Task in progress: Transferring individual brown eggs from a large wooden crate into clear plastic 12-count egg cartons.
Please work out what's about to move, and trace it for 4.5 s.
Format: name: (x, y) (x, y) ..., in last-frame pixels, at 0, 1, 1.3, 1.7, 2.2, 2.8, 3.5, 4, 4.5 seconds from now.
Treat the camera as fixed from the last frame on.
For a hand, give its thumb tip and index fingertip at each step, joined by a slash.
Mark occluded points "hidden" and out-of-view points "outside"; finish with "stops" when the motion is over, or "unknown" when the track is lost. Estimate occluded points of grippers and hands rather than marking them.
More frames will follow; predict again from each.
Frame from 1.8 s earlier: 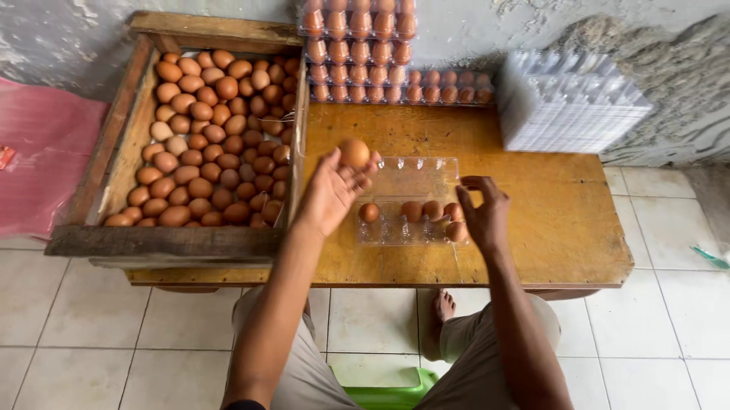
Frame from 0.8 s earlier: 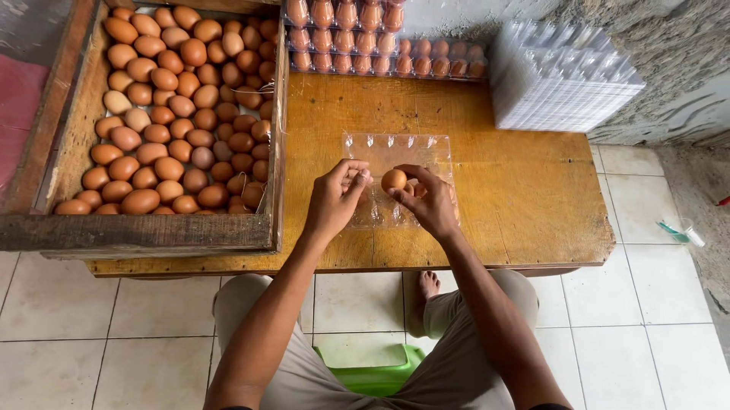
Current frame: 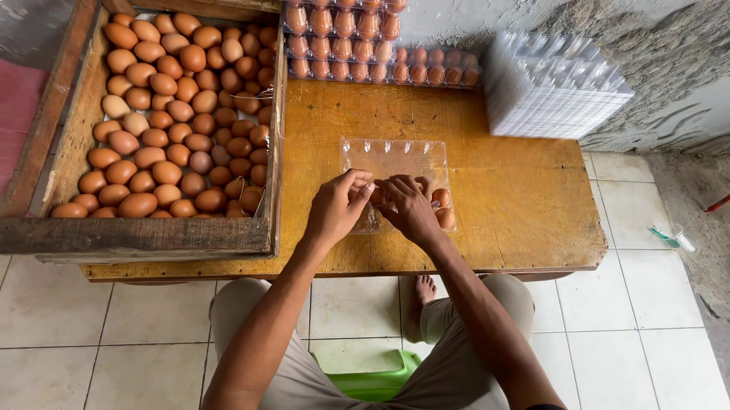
brown egg: hidden hidden hidden hidden (239, 56) (342, 104) (390, 192) (387, 209) (379, 220)
left hand: (370, 187)/(371, 178) (333, 134)/(344, 129) (239, 47)/(239, 46) (238, 69)/(244, 59) (244, 59)/(238, 53) (337, 108)/(350, 105) (380, 193)/(393, 191) (358, 170)/(360, 161) (356, 171)/(360, 160)
right hand: (378, 207)/(377, 186) (447, 189)/(455, 184) (450, 188)/(455, 182) (453, 186)/(458, 179) (450, 185)/(455, 179) (466, 157)/(463, 141) (386, 208)/(385, 182) (386, 223)/(389, 198) (382, 233)/(385, 213)

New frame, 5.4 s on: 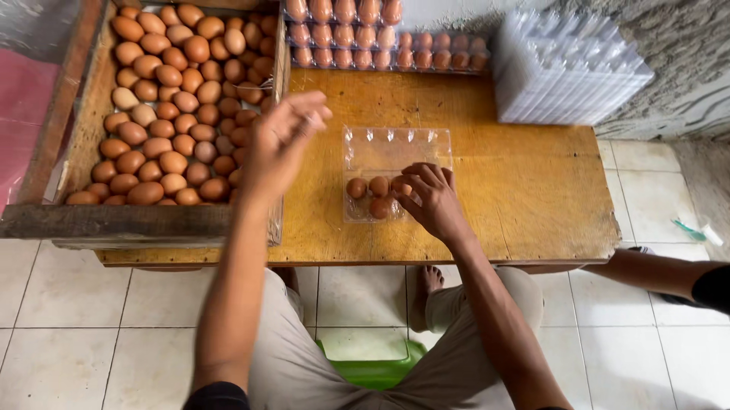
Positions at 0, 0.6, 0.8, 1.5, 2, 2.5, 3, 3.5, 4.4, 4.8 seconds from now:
brown egg: hidden hidden hidden (345, 134) (382, 175) (370, 195) (355, 211) stops
left hand: (317, 112)/(321, 95) (169, 75)/(156, 64) (178, 78)/(154, 69) (345, 148)/(337, 124) (388, 189)/(378, 159) (342, 176)/(340, 135) (339, 160)/(330, 133) (340, 161)/(332, 136) (262, 133)/(255, 113) (275, 142)/(267, 121)
right hand: (394, 197)/(397, 184) (407, 175)/(403, 164) (405, 174)/(403, 164) (406, 171)/(404, 163) (390, 179)/(383, 170) (363, 207)/(371, 180) (353, 220)/(354, 203) (353, 220)/(352, 201) (418, 166)/(424, 152) (402, 182)/(404, 165)

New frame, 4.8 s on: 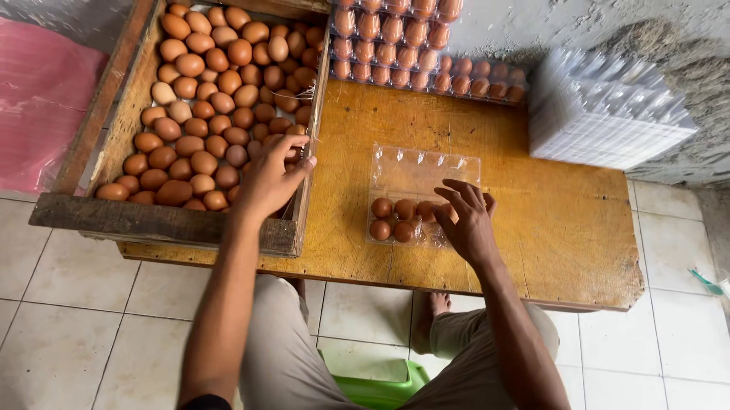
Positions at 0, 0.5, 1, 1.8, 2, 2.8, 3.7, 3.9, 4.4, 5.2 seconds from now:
brown egg: (240, 52) (240, 52) (235, 49) (315, 88) (367, 147) (421, 205) (428, 231) stops
left hand: (313, 159)/(307, 136) (241, 54)/(228, 32) (248, 59)/(225, 33) (311, 97)/(320, 87) (367, 159)/(367, 140) (423, 221)/(418, 191) (393, 183)/(377, 150) (394, 184)/(377, 152) (393, 185)/(379, 153) (393, 187)/(386, 158)
right hand: (432, 209)/(436, 192) (447, 192)/(448, 183) (451, 188)/(451, 182) (451, 194)/(449, 189) (449, 195)/(447, 188) (415, 215)/(425, 191) (425, 245)/(431, 221) (424, 245)/(429, 222) (425, 246)/(430, 223) (416, 239)/(427, 223)

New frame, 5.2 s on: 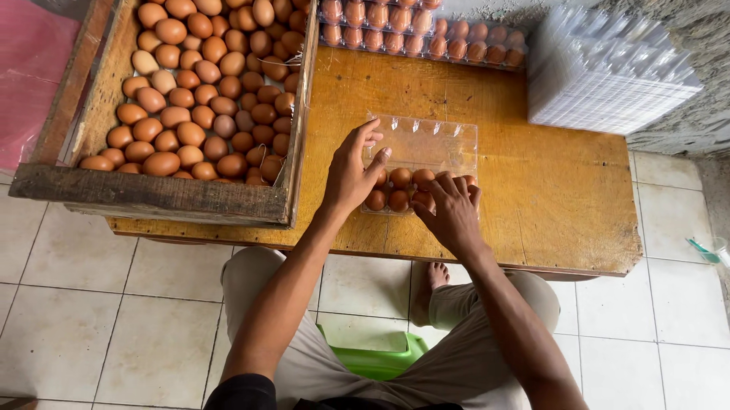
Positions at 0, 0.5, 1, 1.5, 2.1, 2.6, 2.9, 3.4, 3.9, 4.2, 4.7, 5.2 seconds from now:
light brown egg: (263, 11) (263, 11) outside outside (397, 101) (432, 177) (462, 175) (453, 205) (448, 210) stops
brown egg: hidden hidden hidden hidden hidden hidden hidden hidden (469, 212) (468, 210) (503, 199) (488, 208)
left hand: (385, 150)/(377, 119) (368, 104)/(368, 73) (270, 9)/outside (273, 4)/outside (401, 126)/(389, 82) (432, 190)/(441, 165) (427, 189)/(436, 159) (381, 147)/(362, 128) (380, 149)/(366, 128) (384, 156)/(367, 133) stops
right hand: (411, 206)/(422, 189) (413, 203)/(421, 187) (413, 195)/(420, 186) (414, 195)/(418, 184) (442, 174)/(448, 162) (425, 189)/(433, 174) (452, 185)/(464, 167) (449, 217)/(462, 199) (464, 211)/(479, 202) (457, 216)/(473, 200) (503, 194)/(502, 190) (449, 220)/(452, 202)

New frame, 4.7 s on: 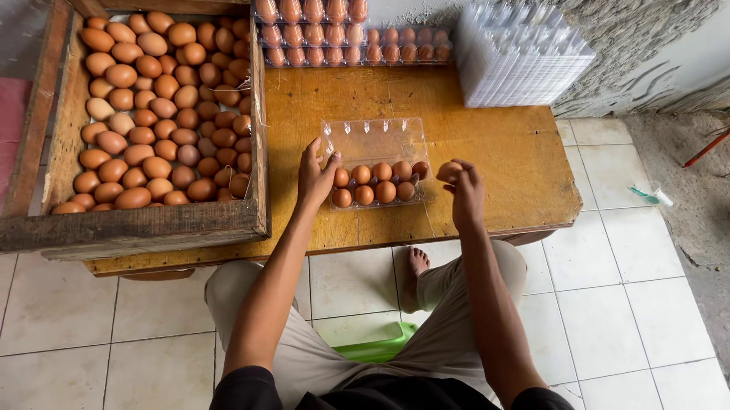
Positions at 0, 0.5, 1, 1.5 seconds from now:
light brown egg: (406, 191) (403, 193) (408, 189) (424, 191)
brown egg: (449, 172) (439, 182) (428, 193) hidden
right hand: (448, 167)/(448, 165) (406, 199)/(406, 183) (408, 200)/(414, 181) (424, 193)/(433, 179)

